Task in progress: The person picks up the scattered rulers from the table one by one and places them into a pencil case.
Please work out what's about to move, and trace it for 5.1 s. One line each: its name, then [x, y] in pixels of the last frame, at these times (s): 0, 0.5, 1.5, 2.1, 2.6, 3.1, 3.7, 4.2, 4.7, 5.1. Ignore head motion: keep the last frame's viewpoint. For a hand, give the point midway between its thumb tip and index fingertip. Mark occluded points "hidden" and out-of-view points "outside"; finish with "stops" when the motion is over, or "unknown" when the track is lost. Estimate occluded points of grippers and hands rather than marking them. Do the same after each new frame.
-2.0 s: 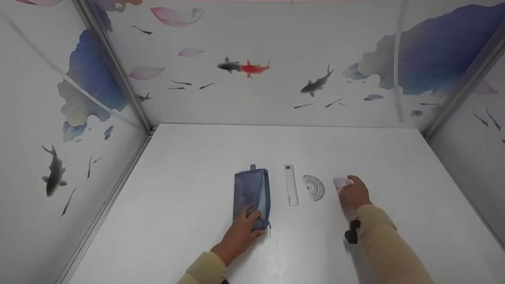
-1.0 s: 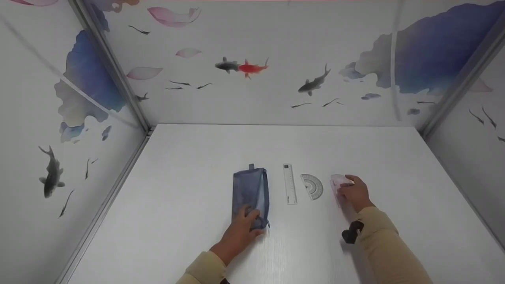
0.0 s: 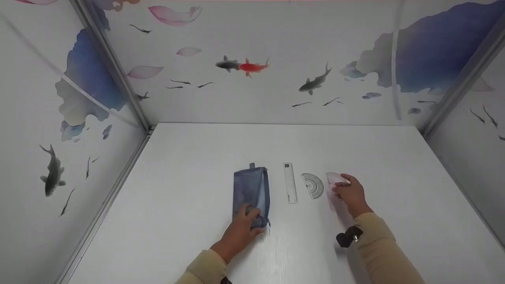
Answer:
pink translucent protractor: [335, 181] [331, 182] [316, 182] [310, 182] [304, 182] [297, 182] [286, 184] [281, 184] [274, 184] [270, 185]
right hand: [340, 182] [335, 183] [322, 183] [314, 183] [308, 183] [302, 183] [291, 186] [284, 186] [278, 186] [274, 187]

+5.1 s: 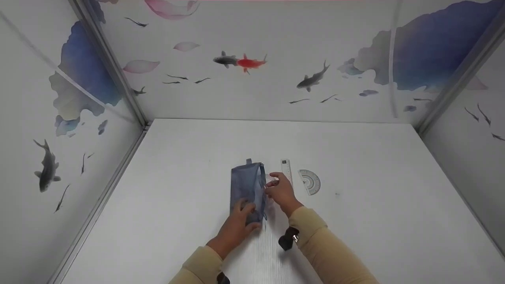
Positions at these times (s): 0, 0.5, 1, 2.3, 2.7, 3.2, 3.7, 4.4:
right hand: [271, 184] [269, 184] [266, 186] [274, 184] [280, 183] [286, 182] [293, 180] [304, 180]

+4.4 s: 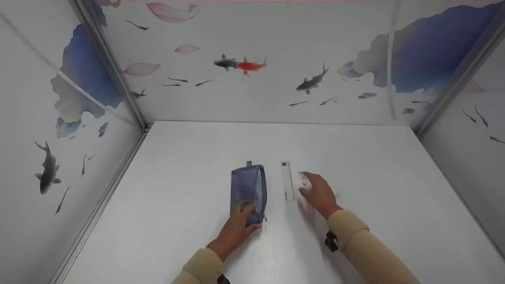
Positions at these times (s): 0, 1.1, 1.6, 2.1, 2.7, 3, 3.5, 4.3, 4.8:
right hand: [304, 182] [315, 179] [316, 179] [318, 177] [317, 178] [315, 179] stops

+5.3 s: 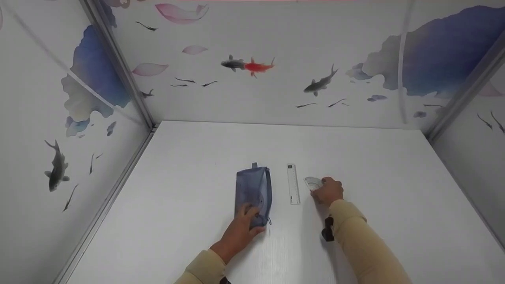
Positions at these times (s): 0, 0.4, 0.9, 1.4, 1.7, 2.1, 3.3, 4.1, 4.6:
clear gray protractor: [315, 185] [315, 185] [316, 184] [315, 183] [317, 183] [315, 182] [306, 180] [295, 183] [287, 184]
right hand: [321, 187] [322, 187] [324, 186] [324, 184] [324, 183] [322, 183] [313, 181] [302, 184] [295, 185]

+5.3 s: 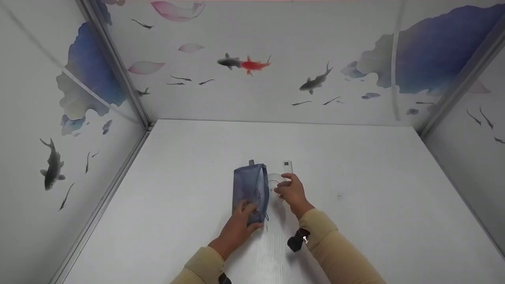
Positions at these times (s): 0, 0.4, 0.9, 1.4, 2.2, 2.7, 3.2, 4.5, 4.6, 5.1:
right hand: [281, 183] [276, 183] [273, 184] [270, 186] [269, 185] [274, 183] [279, 181] [294, 181] [295, 181] [298, 181]

